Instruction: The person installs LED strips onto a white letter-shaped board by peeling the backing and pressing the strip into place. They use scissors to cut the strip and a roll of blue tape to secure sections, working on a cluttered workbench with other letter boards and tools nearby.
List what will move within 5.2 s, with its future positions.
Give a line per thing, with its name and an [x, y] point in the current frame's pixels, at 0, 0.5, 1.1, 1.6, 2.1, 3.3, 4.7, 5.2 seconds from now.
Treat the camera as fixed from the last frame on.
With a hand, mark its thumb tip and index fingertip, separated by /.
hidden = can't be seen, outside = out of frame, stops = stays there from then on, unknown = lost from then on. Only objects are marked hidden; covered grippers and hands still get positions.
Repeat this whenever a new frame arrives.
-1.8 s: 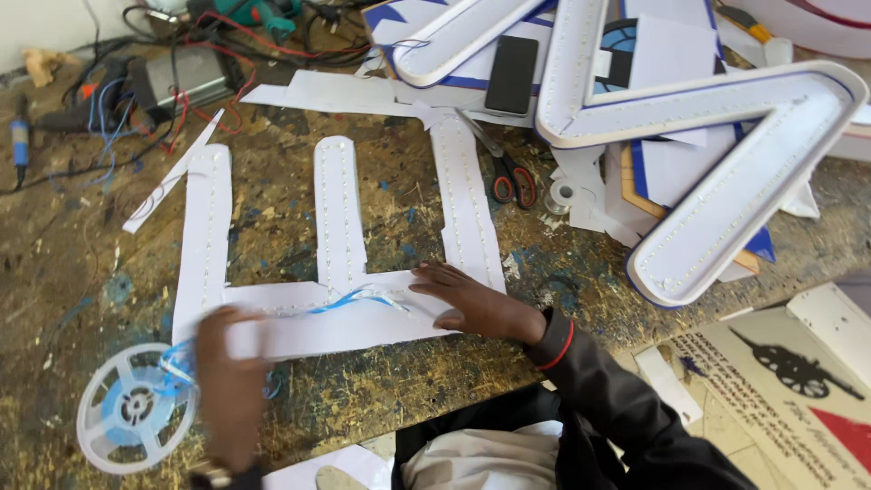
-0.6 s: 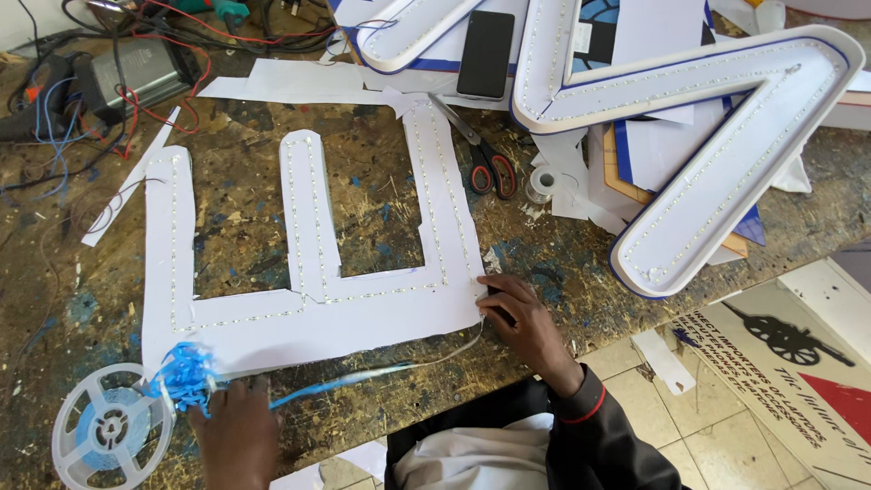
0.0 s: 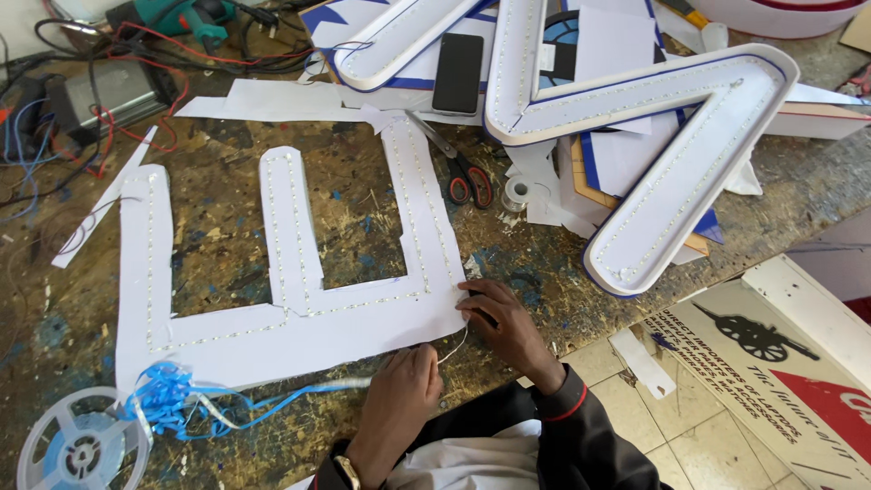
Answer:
white LED strip: [446, 355] [429, 330] [435, 329] [424, 331] [422, 329] [419, 326] [415, 329] [410, 324]
left hand: [435, 370]/[430, 377] [404, 352]/[400, 355] [413, 354]/[410, 354] [396, 343]/[393, 344] [394, 330]/[377, 348] [390, 337]/[372, 349] [380, 355]/[380, 352] [372, 334]/[367, 343]
right hand: [464, 314]/[460, 310] [464, 312]/[462, 314] [455, 318]/[457, 320] [459, 321]/[462, 323] [460, 320]/[466, 326] [458, 318]/[460, 323] stops

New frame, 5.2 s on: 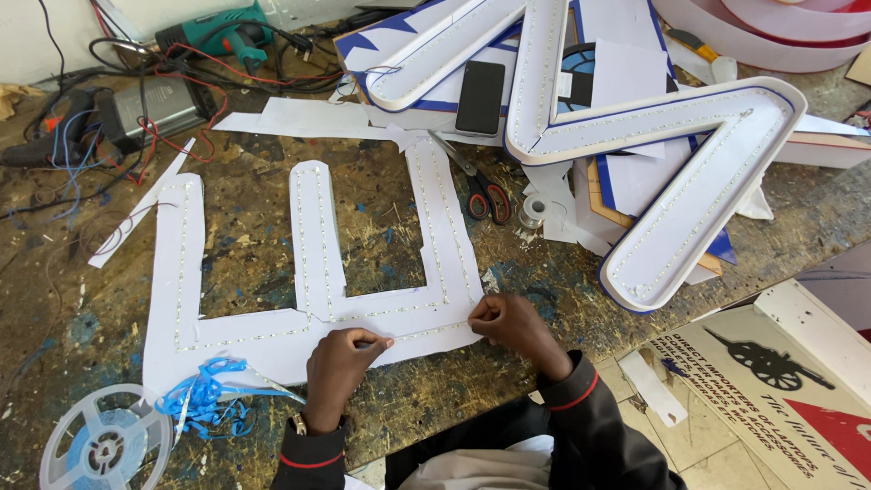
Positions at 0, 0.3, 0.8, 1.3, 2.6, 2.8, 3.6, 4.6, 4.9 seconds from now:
white LED strip: [429, 331] [418, 323] [410, 314] [407, 310] [436, 342] [438, 343] [422, 349] [344, 382] [349, 396]
left hand: [393, 339]/[387, 348] [391, 338]/[386, 344] [393, 339]/[387, 346] [395, 341]/[386, 351] [385, 339]/[380, 342] [385, 340]/[381, 343] [354, 359]/[334, 372] [249, 359]/[221, 333] [204, 337]/[144, 356]
right hand: [471, 323]/[475, 329] [469, 323]/[472, 328] [470, 322]/[474, 328] [473, 324]/[477, 330] [480, 329]/[474, 325] [478, 327]/[473, 323] [467, 349]/[475, 319] [470, 346]/[467, 312] [466, 349]/[468, 311]

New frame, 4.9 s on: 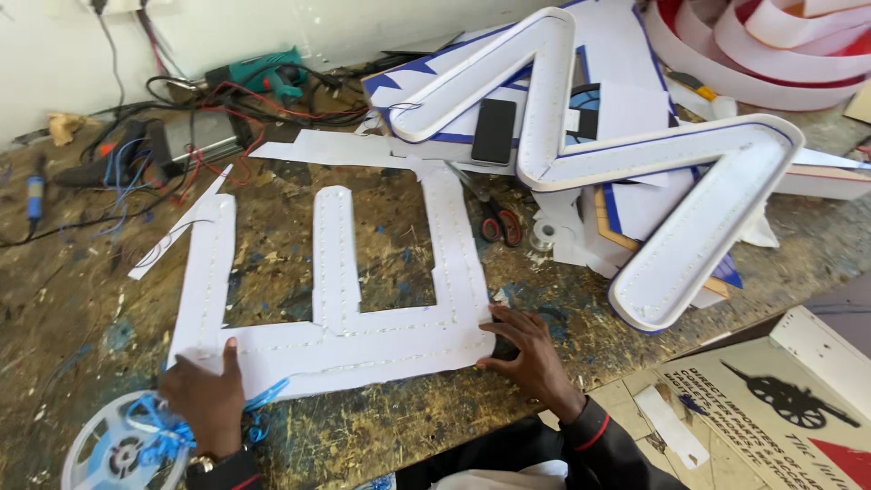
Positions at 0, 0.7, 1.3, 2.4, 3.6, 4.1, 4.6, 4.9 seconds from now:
white E-shaped letter board: [336, 297] [280, 311] [308, 269] [324, 264] stops
white LED strip: [388, 359] [388, 359] [388, 359] [300, 330] [346, 311] [309, 324] [301, 316] [332, 304]
white plastic LED strip reel: [125, 455] [125, 455] [125, 455] [125, 455] [125, 455] [85, 465] [56, 476] [56, 476]
tangled blue backing tape: [170, 436] [170, 436] [170, 436] [220, 463] [178, 425] [208, 450] [176, 449] [176, 449]
left hand: [231, 342]/[174, 357] [150, 390]/[104, 425] [209, 400]/[192, 407] [250, 373]/[231, 344] [263, 404]/[281, 368] [71, 429]/[67, 423] [247, 336]/[249, 305] [301, 337]/[301, 334]
right hand: [478, 362]/[480, 326] [441, 353]/[433, 310] [456, 248]/[437, 229] [438, 257]/[437, 231] [438, 253]/[440, 227] stops

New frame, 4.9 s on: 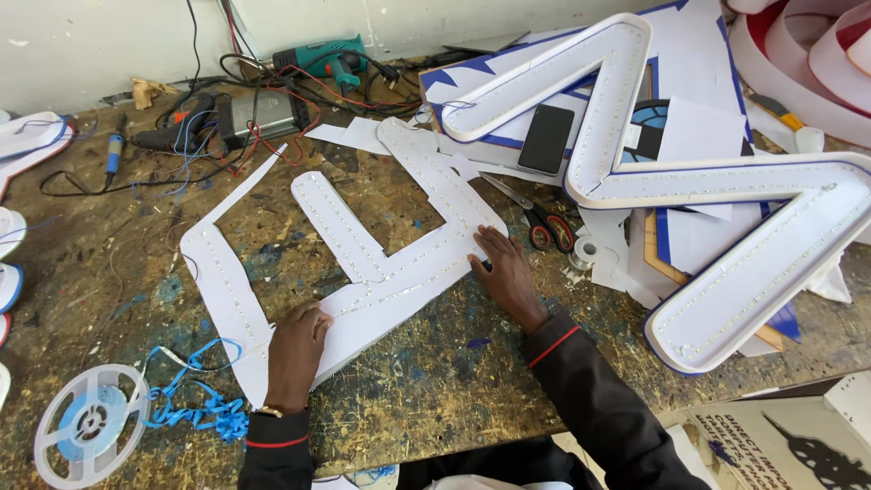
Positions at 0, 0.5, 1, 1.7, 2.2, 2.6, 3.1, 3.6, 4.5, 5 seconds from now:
white LED strip: [361, 302] [386, 309] [402, 319] [370, 326] [366, 334] [366, 337] [363, 329] [367, 334] [364, 340] [355, 343]
left hand: [328, 323]/[329, 320] [361, 345]/[357, 321] [341, 383]/[376, 345] [287, 383]/[306, 365] [286, 394]/[310, 390] [287, 393]/[297, 390] [292, 385]/[294, 384] [290, 389]/[301, 389] [292, 389]/[301, 393] [285, 394]/[292, 397]
right hand: [470, 255]/[474, 234] [478, 253]/[477, 230] [474, 257]/[477, 228] [471, 258]/[474, 229] [469, 257]/[475, 228] [470, 258]/[475, 229] [470, 259]/[475, 229] [469, 263]/[473, 231] [417, 326]/[421, 281] [408, 335]/[410, 288]

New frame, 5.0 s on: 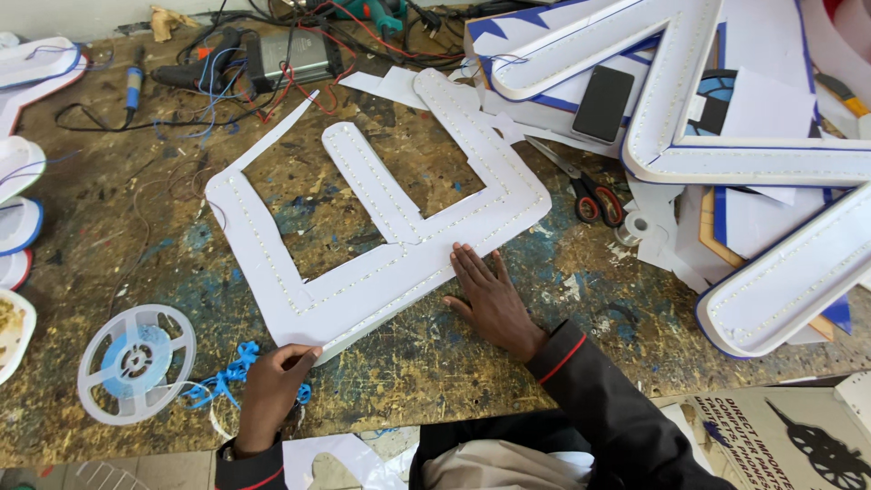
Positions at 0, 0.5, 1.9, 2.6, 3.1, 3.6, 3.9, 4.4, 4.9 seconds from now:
white LED strip: [384, 305] [377, 311] [334, 338] [339, 332] [333, 334] [328, 334] [323, 345] [359, 408] [398, 386]
left hand: [318, 351]/[322, 354] [303, 356]/[303, 359] [303, 355]/[304, 364] [300, 356]/[286, 349] [291, 359]/[283, 363] [280, 352]/[277, 359] [282, 351]/[272, 350] [350, 397]/[336, 399] [398, 372]/[379, 373]
right hand: [445, 301]/[450, 253] [444, 301]/[449, 254] [321, 400]/[332, 336] [402, 361]/[396, 318] [529, 225]/[533, 204] [526, 226]/[532, 206] [521, 223]/[528, 204] [502, 179]/[496, 163] [489, 181]/[495, 161]

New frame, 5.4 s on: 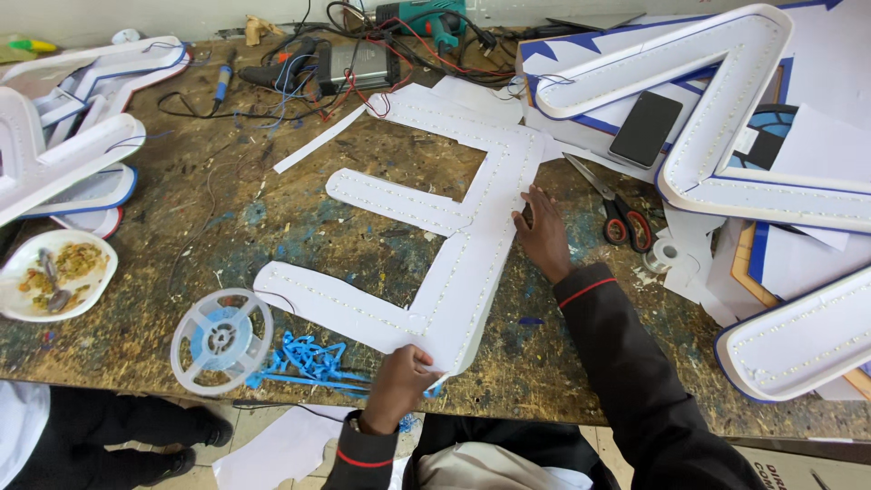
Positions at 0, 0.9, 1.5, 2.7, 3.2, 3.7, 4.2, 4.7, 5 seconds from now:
white LED strip: [435, 378] [365, 358] [346, 349] [356, 335] [365, 339] [357, 341] [359, 342] [353, 376] [355, 359]
white plastic LED strip reel: [220, 339] [220, 339] [212, 324] [208, 253] stops
tangled blue backing tape: [305, 361] [291, 370] [253, 307] [220, 247] [220, 249] [208, 261] [215, 257] stops
left hand: [445, 372]/[430, 366] [294, 355]/[298, 347] [277, 319]/[252, 299] [391, 363]/[388, 363] [318, 321]/[322, 324] [213, 304]/[177, 265] [443, 375]/[436, 372] [432, 372]/[430, 391] [433, 373]/[435, 380]
right hand: [514, 212]/[521, 192] [490, 288]/[488, 262] [487, 285]/[486, 261] [488, 290]/[487, 264] [488, 290]/[488, 265] [487, 289]/[487, 264] [486, 292]/[485, 265] [485, 293]/[489, 277] [441, 352]/[446, 357]

